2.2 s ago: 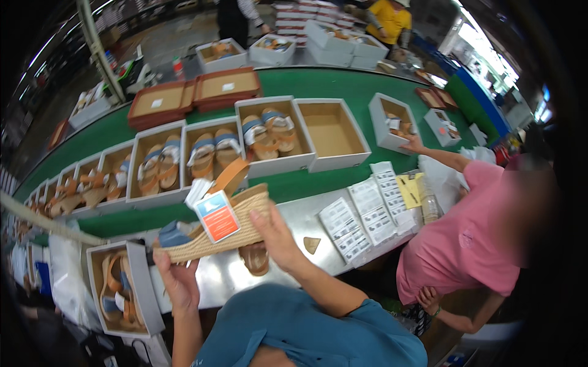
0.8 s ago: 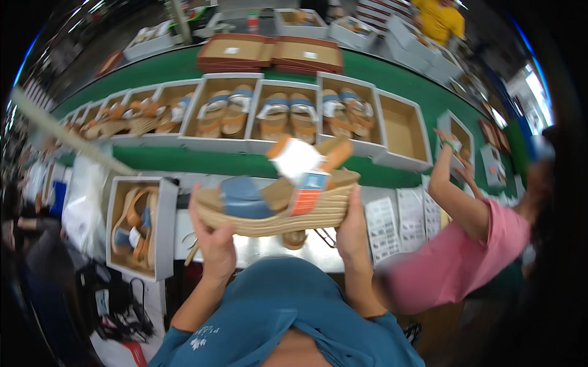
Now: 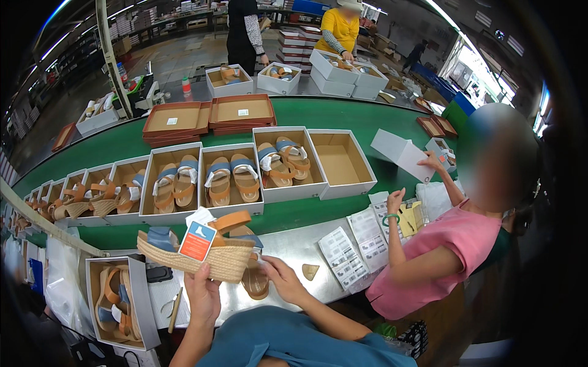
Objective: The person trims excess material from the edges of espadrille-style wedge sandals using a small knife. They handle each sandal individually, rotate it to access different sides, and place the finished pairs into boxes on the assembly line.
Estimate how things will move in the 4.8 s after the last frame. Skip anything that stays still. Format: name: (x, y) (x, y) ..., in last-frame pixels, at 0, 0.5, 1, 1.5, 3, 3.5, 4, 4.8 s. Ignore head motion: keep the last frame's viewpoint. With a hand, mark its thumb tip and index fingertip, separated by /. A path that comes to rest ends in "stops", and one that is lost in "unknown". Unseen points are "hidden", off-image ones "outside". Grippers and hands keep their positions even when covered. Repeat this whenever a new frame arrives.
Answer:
blue and tan wedge sandal with hang tag: (198, 250) (196, 252) (197, 264) (190, 266) (194, 265) (194, 265) (188, 260) (177, 268)
blue and tan wedge sandal: (254, 268) (254, 268) (254, 268) (254, 268) (254, 268) (254, 268) (251, 263) (248, 256)
small thread snips: (286, 275) (289, 268) (264, 278) (253, 284) (251, 282) (287, 253) (283, 278) (293, 282)
left hand: (203, 264)/(203, 249) (190, 267)/(190, 257) (192, 276)/(185, 260) (193, 281)/(178, 264) (183, 275)/(189, 266) (180, 276)/(187, 264) (197, 278)/(184, 264) (145, 290)/(180, 265)
right hand: (264, 266)/(261, 258) (289, 278)/(292, 272) (267, 286)/(266, 263) (255, 293)/(258, 273) (247, 289)/(253, 269) (281, 261)/(284, 251) (268, 292)/(269, 287) (266, 297)/(261, 279)

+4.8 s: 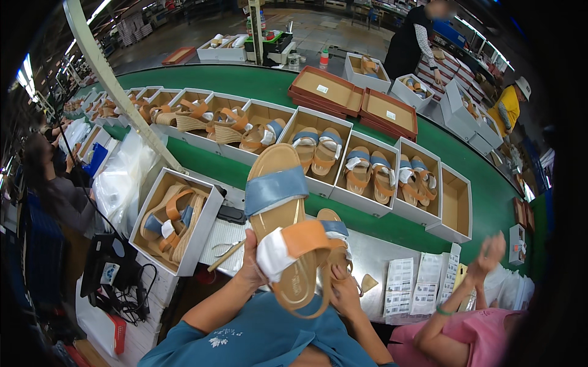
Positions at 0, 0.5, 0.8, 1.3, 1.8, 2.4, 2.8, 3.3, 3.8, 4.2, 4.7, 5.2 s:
blue and tan wedge sandal with hang tag: (283, 225) (283, 229) (273, 231) (280, 233) (289, 221) (294, 241) (287, 239) (298, 237) (279, 226) (273, 226) (284, 225) (246, 211)
blue and tan wedge sandal: (334, 243) (335, 247) (359, 248) (371, 247) (385, 246) (358, 251) (356, 252) (354, 249) (358, 242) (339, 238) (323, 233) (293, 214)
left hand: (237, 229)/(286, 223) (251, 227)/(287, 234) (264, 225)/(299, 236) (258, 226)/(305, 246) (274, 242)/(264, 201) (270, 242)/(279, 217) (260, 247)/(283, 222) (268, 238)/(281, 208) (257, 241)/(254, 196) (250, 221)/(281, 214) (263, 213)/(287, 214) (230, 217)/(260, 205)
right hand: (326, 287)/(333, 269) (333, 262)/(337, 258) (356, 260)/(342, 254) (358, 275)/(357, 246) (363, 271)/(395, 253) (348, 285)/(363, 255) (335, 287)/(351, 254) (345, 284)/(355, 255) (353, 276)/(387, 253) (333, 271)/(329, 254) (343, 230)/(315, 231) (305, 250)/(308, 231)

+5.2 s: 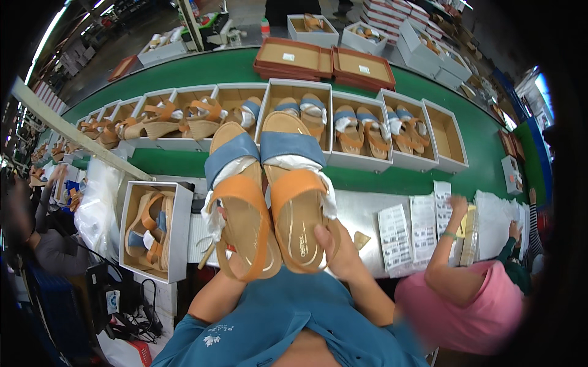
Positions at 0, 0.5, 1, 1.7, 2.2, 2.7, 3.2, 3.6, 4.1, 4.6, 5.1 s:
blue and tan wedge sandal with hang tag: (239, 202) (303, 184) (419, 174) (444, 130) (446, 139) stops
blue and tan wedge sandal: (296, 193) (333, 117) (404, 146) (463, 119) (486, 191) stops
blue and tan wedge sandal with hang tag: (399, 130) (399, 130) (399, 130) (399, 130) (399, 130) (414, 122) (330, 151) (252, 215) (249, 214) (223, 197) (227, 217)
blue and tan wedge sandal: (415, 129) (415, 129) (415, 129) (415, 129) (415, 129) (425, 124) (359, 162) (286, 211) (291, 216) (307, 200) (300, 219)
left hand: (225, 214)/(253, 191) (302, 259)/(308, 195) (319, 243)/(328, 223) (280, 253)/(281, 234) (277, 247)/(274, 229) (274, 250)/(276, 228) (297, 236)/(297, 199) (252, 243)/(249, 229) (239, 225)/(246, 222) (216, 229)/(237, 219) (208, 230)/(235, 219)
right hand: (315, 227)/(311, 205) (335, 215)/(322, 183) (403, 187)/(383, 171) (455, 156)/(459, 153) (419, 132)/(425, 138) (425, 122)/(427, 125) (353, 170)/(353, 186) (273, 238)/(275, 229) (295, 224)/(295, 222) (310, 222)/(280, 210) (312, 226)/(288, 215)

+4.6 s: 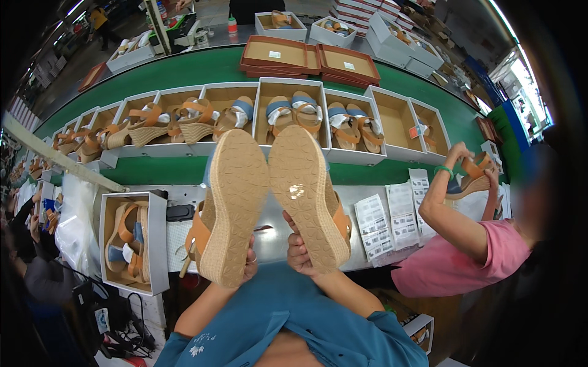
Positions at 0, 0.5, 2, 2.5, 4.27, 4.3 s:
blue and tan wedge sandal with hang tag: (230, 206) (238, 226) (225, 233) (217, 227) (210, 250) (210, 249)
blue and tan wedge sandal: (308, 200) (303, 220) (295, 226) (297, 225) hidden hidden
left hand: (224, 238)/(245, 226) (219, 241)/(242, 226) (197, 251)/(224, 231) (182, 251)/(204, 227) (188, 238)/(234, 256) (189, 238)/(232, 256)
right hand: (314, 221)/(283, 212) (318, 225)/(292, 216) (299, 240)/(279, 224) (292, 263)/(273, 237) (228, 257)/(242, 164) (227, 258)/(240, 165)

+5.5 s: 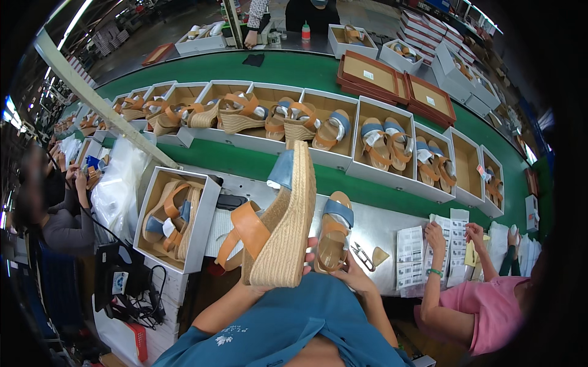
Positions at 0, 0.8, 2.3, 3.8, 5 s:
blue and tan wedge sandal with hang tag: (276, 225) (279, 222) (294, 199) (272, 211) (266, 214)
blue and tan wedge sandal: (334, 232) (352, 226) (358, 213) (341, 231) (337, 225)
left hand: (261, 228)/(303, 228) (263, 224)/(302, 222) (276, 217)/(274, 183) (272, 223)/(276, 199) (264, 220)/(262, 190)
right hand: (332, 269)/(343, 245) (374, 230)/(340, 216) (382, 219)/(387, 196) (343, 234)/(352, 199) (342, 237)/(365, 203)

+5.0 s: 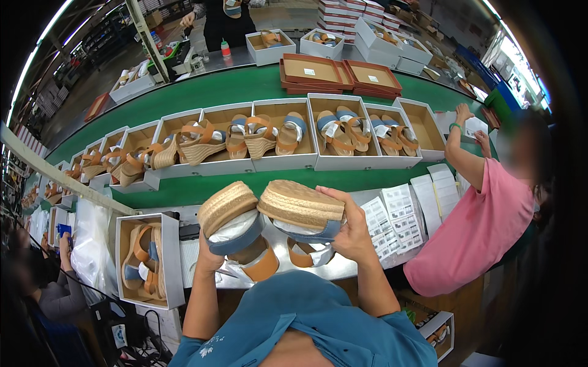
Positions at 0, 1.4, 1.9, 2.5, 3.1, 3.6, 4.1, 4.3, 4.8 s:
blue and tan wedge sandal with hang tag: (236, 229) (278, 196) (382, 165) (433, 116) hidden hidden hidden hidden hidden
blue and tan wedge sandal: (303, 218) (272, 97) (338, 142) (449, 123) hidden hidden hidden hidden hidden
white shoebox with sandals: (392, 135) (392, 135) (392, 135) (392, 135) (356, 95) (370, 105) (319, 115) (291, 129) (290, 128)
white shoebox with sandals: (343, 130) (343, 130) (343, 130) (343, 130) (321, 96) (331, 120) (254, 127) (230, 130) (231, 131)
left hand: (235, 235)/(226, 208) (284, 265)/(257, 190) (326, 272)/(339, 248) (280, 255)/(278, 236) (272, 220)/(266, 205) (281, 214)/(276, 198) (278, 213)/(271, 198) stops
right hand: (312, 227)/(323, 190) (292, 224)/(287, 194) (377, 186)/(360, 172) (445, 125)/(448, 131) (383, 120)/(385, 115) (367, 124)/(366, 130) (286, 114)/(286, 118) (254, 116)/(259, 116) (291, 128)/(301, 134)

